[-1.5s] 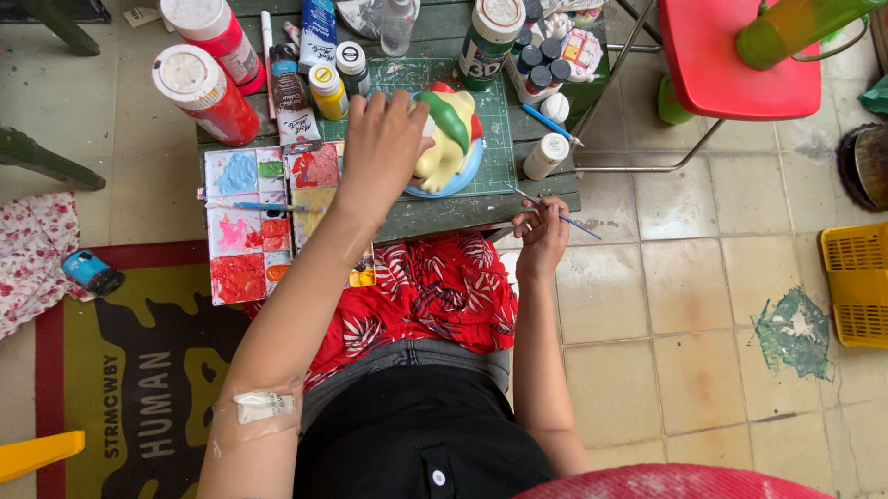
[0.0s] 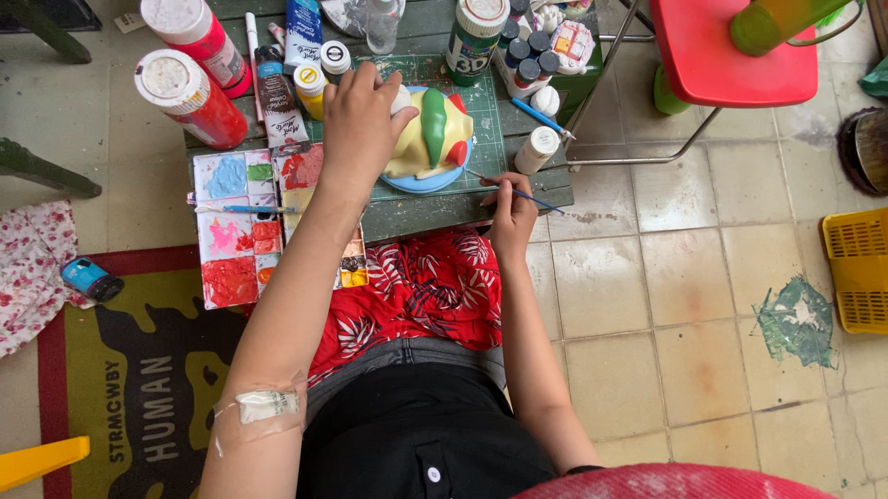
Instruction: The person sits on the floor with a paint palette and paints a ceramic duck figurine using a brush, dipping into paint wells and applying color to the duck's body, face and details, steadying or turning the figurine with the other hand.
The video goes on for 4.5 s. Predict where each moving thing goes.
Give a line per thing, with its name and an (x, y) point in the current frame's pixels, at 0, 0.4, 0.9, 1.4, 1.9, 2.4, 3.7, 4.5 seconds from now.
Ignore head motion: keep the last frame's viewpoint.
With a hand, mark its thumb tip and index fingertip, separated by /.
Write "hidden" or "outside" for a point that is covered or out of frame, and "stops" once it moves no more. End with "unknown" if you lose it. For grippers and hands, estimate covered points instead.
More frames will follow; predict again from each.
ceramic duck figurine with blue base: (426, 137) (427, 132) (431, 139) (443, 133) (441, 130) (450, 133) (441, 94) hidden
thin dark blue paintbrush: (519, 193) (532, 180) (547, 194) (548, 199) (555, 206) (510, 213) (388, 188) hidden
left hand: (416, 116)/(398, 78) (416, 115)/(396, 75) (430, 131)/(396, 101) (444, 108)/(422, 94) (442, 103)/(435, 107) (471, 144)/(448, 102) (435, 60)/(412, 40) unknown
right hand: (507, 180)/(497, 180) (521, 169)/(511, 165) (535, 180)/(524, 178) (539, 185)/(528, 183) (549, 192)/(536, 192) (500, 203)/(491, 204) (371, 183)/(377, 187) (281, 192)/(283, 168)

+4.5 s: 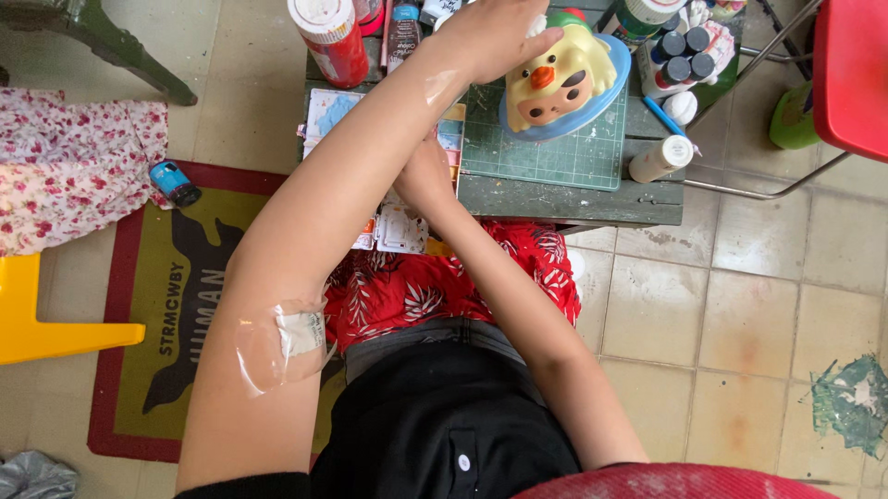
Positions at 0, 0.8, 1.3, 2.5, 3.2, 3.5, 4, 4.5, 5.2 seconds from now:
ceramic duck figurine with blue base: hidden (568, 88) (567, 111) stops
thin dark blue paintbrush: hidden (560, 219) (645, 230) (640, 217) (632, 210) (630, 210) (621, 211) (615, 212) (634, 208)
right hand: (377, 149)/(385, 125) (543, 211)/(546, 208) (623, 207)/(624, 204) (616, 187)/(612, 185) (610, 181)/(608, 178) (608, 181)/(606, 178) (599, 183)/(599, 181) (592, 184)/(592, 181) (614, 180)/(612, 178)

